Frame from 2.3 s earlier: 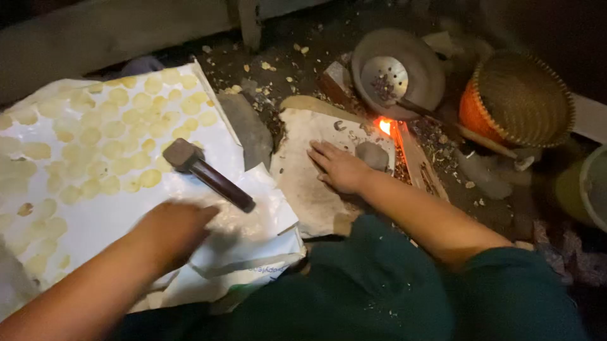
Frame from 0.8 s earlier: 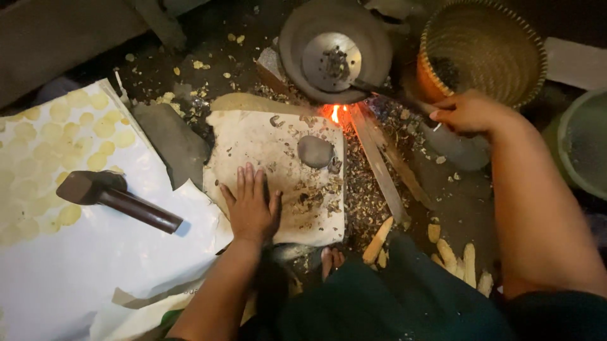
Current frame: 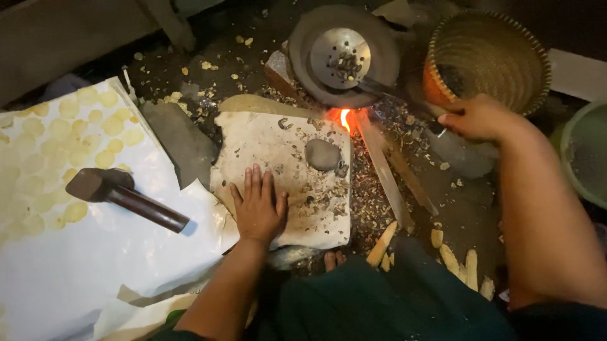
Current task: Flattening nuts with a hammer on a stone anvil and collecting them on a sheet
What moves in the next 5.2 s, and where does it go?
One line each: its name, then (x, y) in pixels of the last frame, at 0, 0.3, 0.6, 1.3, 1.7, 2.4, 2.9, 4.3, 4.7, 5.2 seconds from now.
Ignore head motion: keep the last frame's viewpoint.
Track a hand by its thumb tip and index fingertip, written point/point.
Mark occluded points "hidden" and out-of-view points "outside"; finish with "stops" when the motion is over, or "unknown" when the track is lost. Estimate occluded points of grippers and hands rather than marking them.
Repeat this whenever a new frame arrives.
long-handled perforated metal ladle: (366, 81) (343, 104) (310, 150) (455, 80) (497, 88) (482, 101) (488, 98) (356, 86) (370, 69) (359, 71)
batch of dark roasted nuts: (345, 63) (315, 90) (279, 152) (275, 171) stops
scoop of dark unshelled nuts: (451, 80) (451, 80) (451, 80) (451, 80) (451, 80) (451, 80) (471, 67) (323, 63) (322, 69) (322, 69)
left hand: (284, 194)/(265, 171) (294, 193)/(252, 168) (297, 193)/(245, 163) (287, 189)/(254, 162) (286, 191)/(267, 164) (287, 195)/(266, 166) (285, 195)/(265, 166) (287, 196)/(267, 168) (286, 196)/(266, 167) (287, 200)/(267, 173)
right hand: (446, 121)/(448, 112) (444, 147)/(441, 138) (410, 193)/(402, 166) (469, 144)/(483, 128) (504, 139)/(522, 142) (537, 116)/(529, 121) (550, 132)/(550, 149) (407, 129)/(406, 125) (402, 149)/(406, 121) (360, 131)/(359, 133)

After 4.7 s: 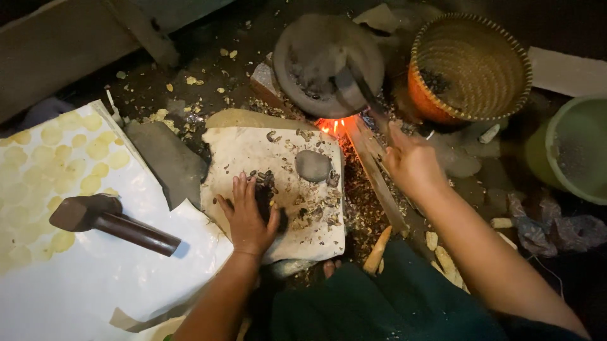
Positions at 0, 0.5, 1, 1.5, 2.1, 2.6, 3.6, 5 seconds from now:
long-handled perforated metal ladle: (354, 74) (344, 76) (340, 83) stops
round grey stone: (313, 165) (313, 165) (313, 165) (313, 165) (313, 165) (313, 165) (302, 184) (286, 190)
flat firewood slat: (377, 180) (377, 180) (370, 133) (398, 140) (382, 148) (368, 141) (349, 175) (349, 175)
left hand: (277, 206)/(254, 178) (278, 210)/(256, 184) (279, 222)/(262, 190) (279, 219)/(262, 191) (277, 222)/(260, 192) (276, 222)/(258, 193) (271, 196)/(275, 188) (277, 193)/(273, 186)
right hand: (389, 153)/(391, 126) (346, 138)/(346, 139) (375, 170)/(386, 138) (364, 149)/(372, 137) (393, 176)/(394, 152) (362, 156)/(365, 147) (308, 194)/(307, 174) (295, 193)/(291, 172)

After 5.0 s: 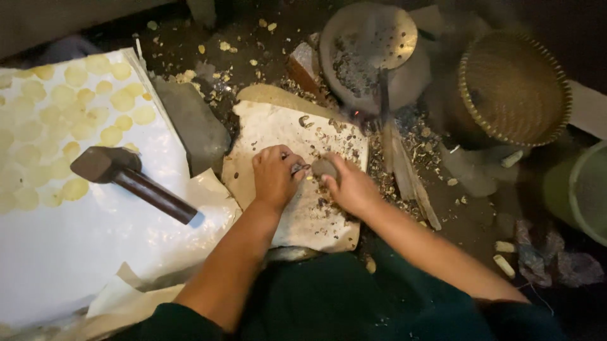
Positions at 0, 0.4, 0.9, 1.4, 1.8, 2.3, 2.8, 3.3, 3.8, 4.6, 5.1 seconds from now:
round grey stone: (324, 170) (315, 161) (311, 165) (306, 171) (316, 161) (298, 162) (305, 151) (301, 149) (304, 148) (292, 151) (289, 152)
batch of dark roasted nuts: (296, 170) (289, 166) (285, 172) (288, 172) (288, 167) (282, 165) (277, 162) (283, 167) (279, 170) (278, 177) (278, 176)
left hand: (302, 173)/(300, 165) (293, 173)/(292, 157) (290, 172)/(288, 166) (290, 174)/(291, 161) (291, 169)/(289, 162) (282, 171)/(283, 155) (281, 168)/(277, 155) (287, 167)/(286, 159) (283, 167)/(276, 163) (264, 167)/(269, 154) (268, 165)/(267, 154)
right hand: (325, 176)/(324, 154) (318, 170)/(318, 148) (314, 175)/(312, 157) (308, 178)/(301, 159) (318, 169)/(318, 149) (303, 170)/(295, 151) (306, 159)/(304, 138) (304, 163)/(300, 138) (306, 160)/(306, 140) (297, 161)/(290, 138) (294, 163)/(283, 144)

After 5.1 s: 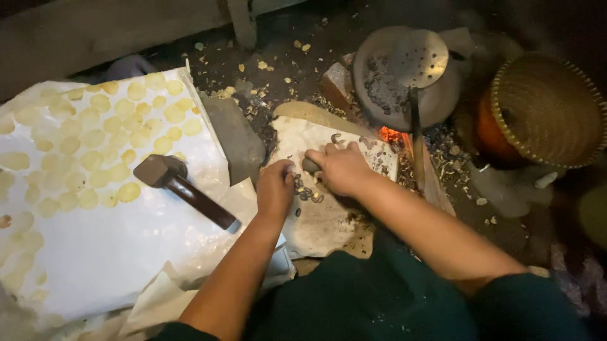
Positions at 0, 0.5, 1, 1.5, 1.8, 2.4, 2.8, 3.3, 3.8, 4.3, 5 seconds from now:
long-handled perforated metal ladle: (414, 92) (414, 92) (414, 92) (414, 92) (414, 92) (433, 88) (456, 102) (444, 89) (437, 80) (437, 92) (417, 96)
round grey stone: (313, 165) (333, 155) (325, 151) (331, 152) (360, 156) stops
batch of dark roasted nuts: (303, 188) (321, 180) stops
left hand: (292, 177)/(292, 166) (295, 170)/(297, 151) (300, 186)/(300, 162) (303, 198)/(307, 174) (337, 235)/(326, 226) (326, 224)/(319, 217) (327, 225)/(320, 218) (326, 225)/(320, 218) (327, 225)/(320, 219) (327, 225)/(320, 220) (330, 232)/(320, 225)
right hand: (318, 176)/(308, 157) (334, 167)/(335, 144) (327, 160)/(328, 142) (334, 165)/(337, 143) (359, 177)/(353, 151) (432, 136)/(422, 135) (471, 148)/(465, 140) (447, 145)/(440, 138) (448, 145)/(451, 128) (445, 160)/(451, 143) (349, 178)/(352, 155)

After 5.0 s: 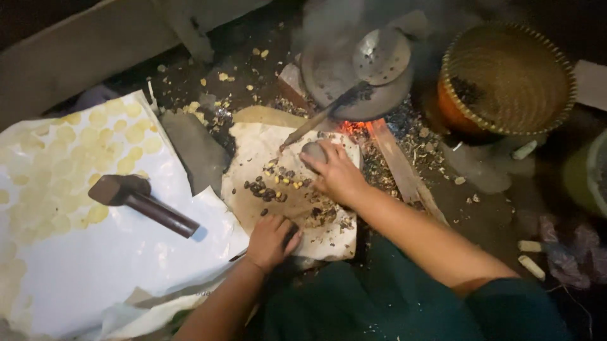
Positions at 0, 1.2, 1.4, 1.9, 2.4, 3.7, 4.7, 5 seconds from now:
dark square-headed hammer: (138, 201) (138, 201) (138, 201) (138, 201) (138, 201) (138, 201) (123, 212) (131, 201)
round grey stone: (315, 154) (334, 158) stops
handful of yellow nut kernels: (286, 180) (286, 180) (286, 180) (286, 180) (259, 189) (256, 219) (99, 208) (101, 211)
left hand: (300, 233)/(290, 227) (271, 179)/(271, 176) (272, 179)/(272, 174) (254, 175)/(255, 168) (266, 190)/(265, 186) (261, 202)/(262, 211) (103, 197)/(108, 194) (109, 202)/(112, 195)
right hand: (311, 177)/(309, 155) (313, 195)/(314, 189) (315, 197)/(316, 192) (298, 188)/(297, 183) (277, 171)/(280, 167) (285, 199)/(281, 193) (147, 220)/(157, 194) (152, 206)/(173, 194)

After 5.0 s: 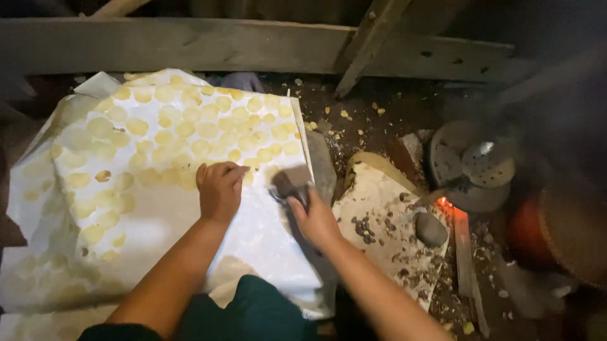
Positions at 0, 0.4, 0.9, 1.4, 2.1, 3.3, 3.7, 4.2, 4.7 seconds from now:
dark square-headed hammer: (299, 196) (350, 162) (330, 186) (321, 176) (317, 178) (319, 172) (302, 197) (304, 198) (325, 182)
left hand: (242, 176)/(249, 171) (300, 178)/(299, 175) (290, 179)/(296, 173) (289, 179)/(290, 172) (280, 175)/(286, 168) (285, 191)/(287, 188) (255, 175)/(250, 167) (244, 178)/(241, 177) (279, 199)/(277, 176)
right hand: (289, 203)/(302, 199) (331, 168)/(344, 170) (321, 188)/(334, 187) (316, 180)/(328, 176) (308, 184)/(322, 185) (312, 178)/(323, 181) (297, 206)/(314, 201) (300, 203)/(319, 199) (316, 191)/(314, 203)

